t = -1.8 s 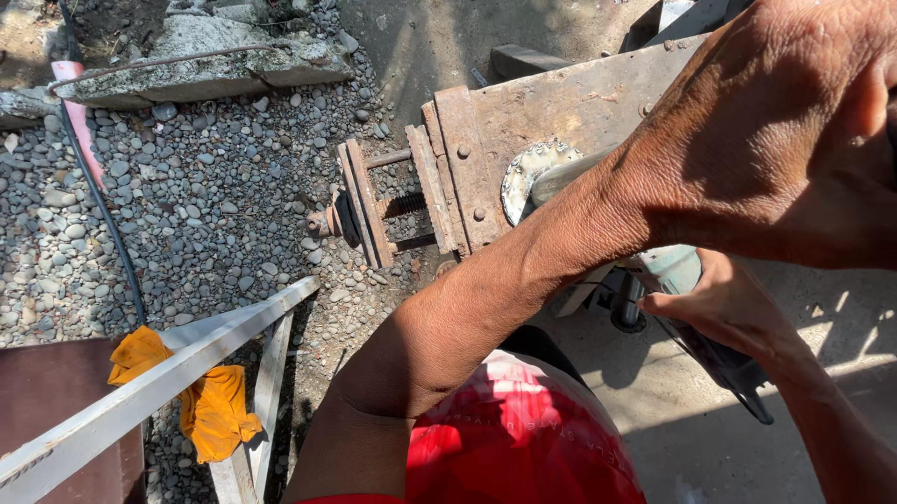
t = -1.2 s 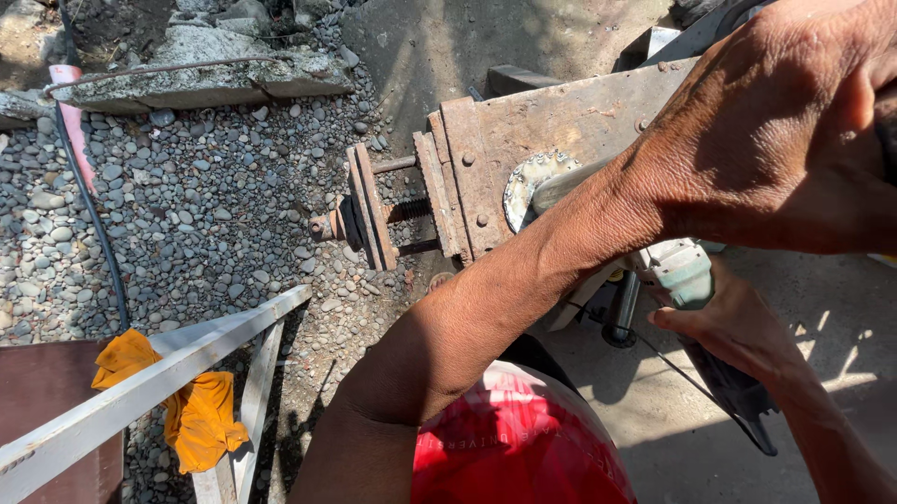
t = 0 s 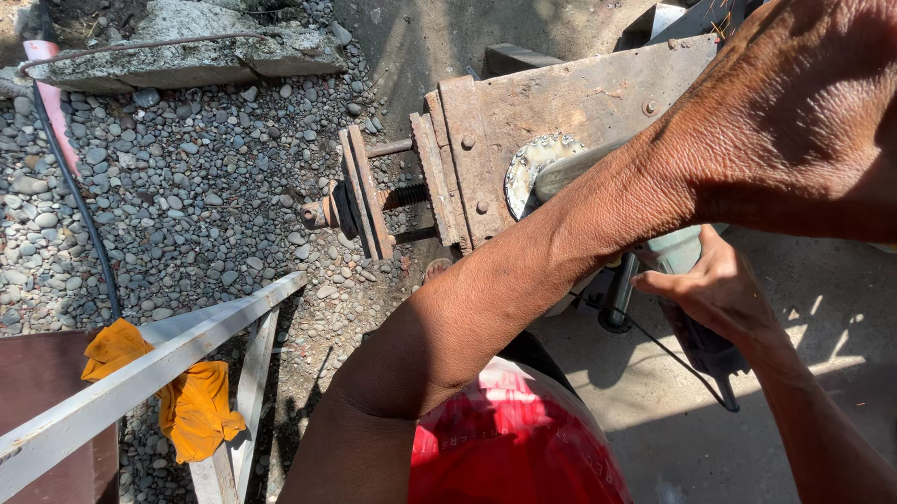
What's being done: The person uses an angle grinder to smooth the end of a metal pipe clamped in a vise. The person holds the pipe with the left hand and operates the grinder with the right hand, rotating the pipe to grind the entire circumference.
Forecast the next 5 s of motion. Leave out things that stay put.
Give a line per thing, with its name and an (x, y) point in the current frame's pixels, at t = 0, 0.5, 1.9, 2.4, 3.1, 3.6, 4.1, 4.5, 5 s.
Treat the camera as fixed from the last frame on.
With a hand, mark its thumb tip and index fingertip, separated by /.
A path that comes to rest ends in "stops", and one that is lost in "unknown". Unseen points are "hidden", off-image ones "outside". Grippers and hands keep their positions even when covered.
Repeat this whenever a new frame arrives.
green and black angle grinder: (676, 256) (664, 249) (648, 250) (662, 239) (667, 254) (652, 240) (650, 246) (652, 291) (655, 286)
metal pipe with round flange: (575, 169) (572, 168) outside (858, 82) (879, 83) (883, 86) (890, 85) outside (577, 167)
left hand: outside outside outside (863, 191)/outside outside outside outside outside (870, 204)/(879, 50)
right hand: (636, 279)/(668, 225) (640, 274)/(662, 210) (631, 268)/(656, 197) (634, 274)/(664, 220) (640, 286)/(673, 234) (628, 271)/(669, 196) (636, 273)/(663, 218) (624, 323)/(653, 282) (615, 317)/(643, 275)

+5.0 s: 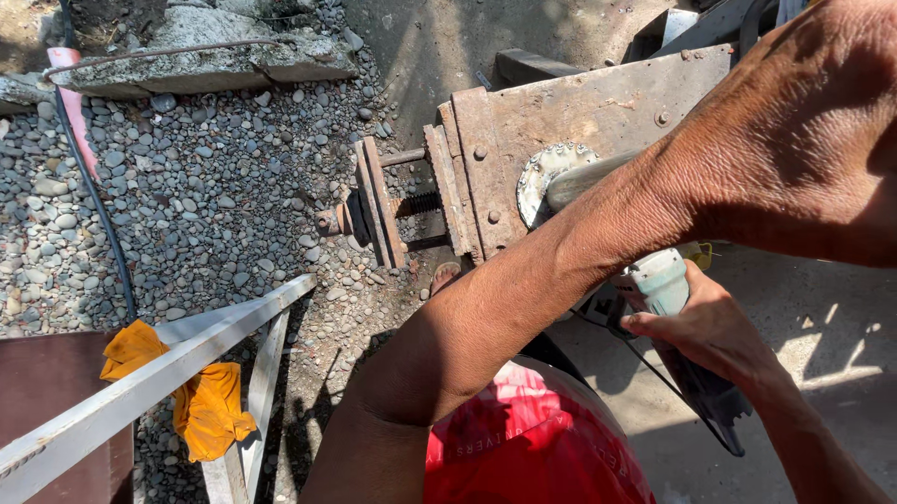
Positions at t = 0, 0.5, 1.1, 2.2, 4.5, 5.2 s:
green and black angle grinder: (666, 295) (663, 307) (661, 312) (685, 266) (665, 244) (677, 238)
metal pipe with round flange: (589, 178) (608, 179) (606, 178) (585, 178) hidden outside
left hand: (886, 221)/(896, 67) outside outside outside unknown
right hand: (625, 326)/(653, 285) (629, 335)/(646, 298) (622, 339)/(637, 298) (652, 290)/(679, 232) (641, 276)/(687, 207) (649, 266)/(672, 195)

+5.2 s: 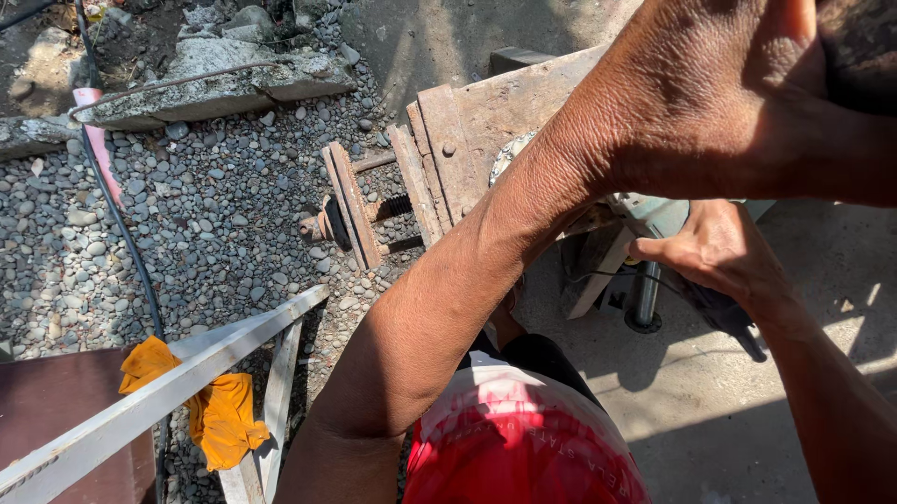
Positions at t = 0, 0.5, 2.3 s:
green and black angle grinder: (667, 221) (659, 248) (676, 259)
left hand: (839, 160)/(812, 22) (844, 140)/(813, 29) unknown
right hand: (639, 251)/(659, 177) (641, 275)/(670, 211) (645, 293)/(688, 235)

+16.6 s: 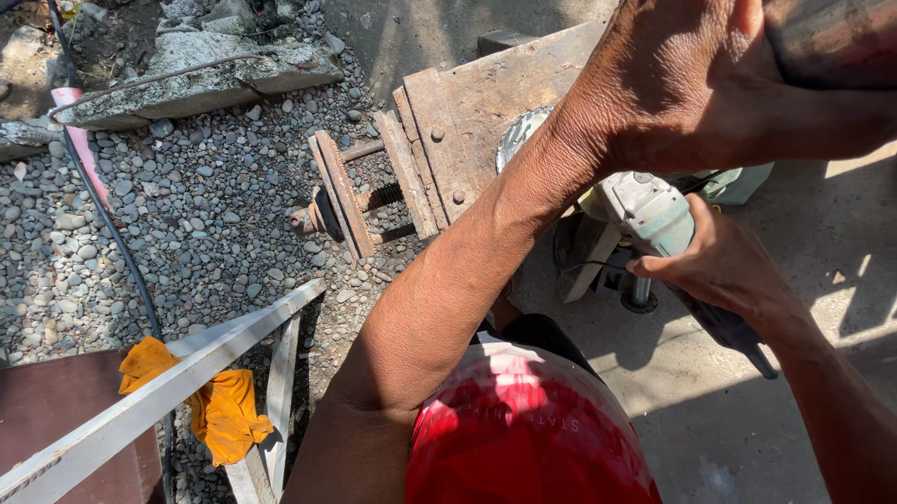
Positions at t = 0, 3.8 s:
green and black angle grinder: (669, 234) (667, 271)
right hand: (639, 266)/(677, 215) (630, 304)/(663, 254)

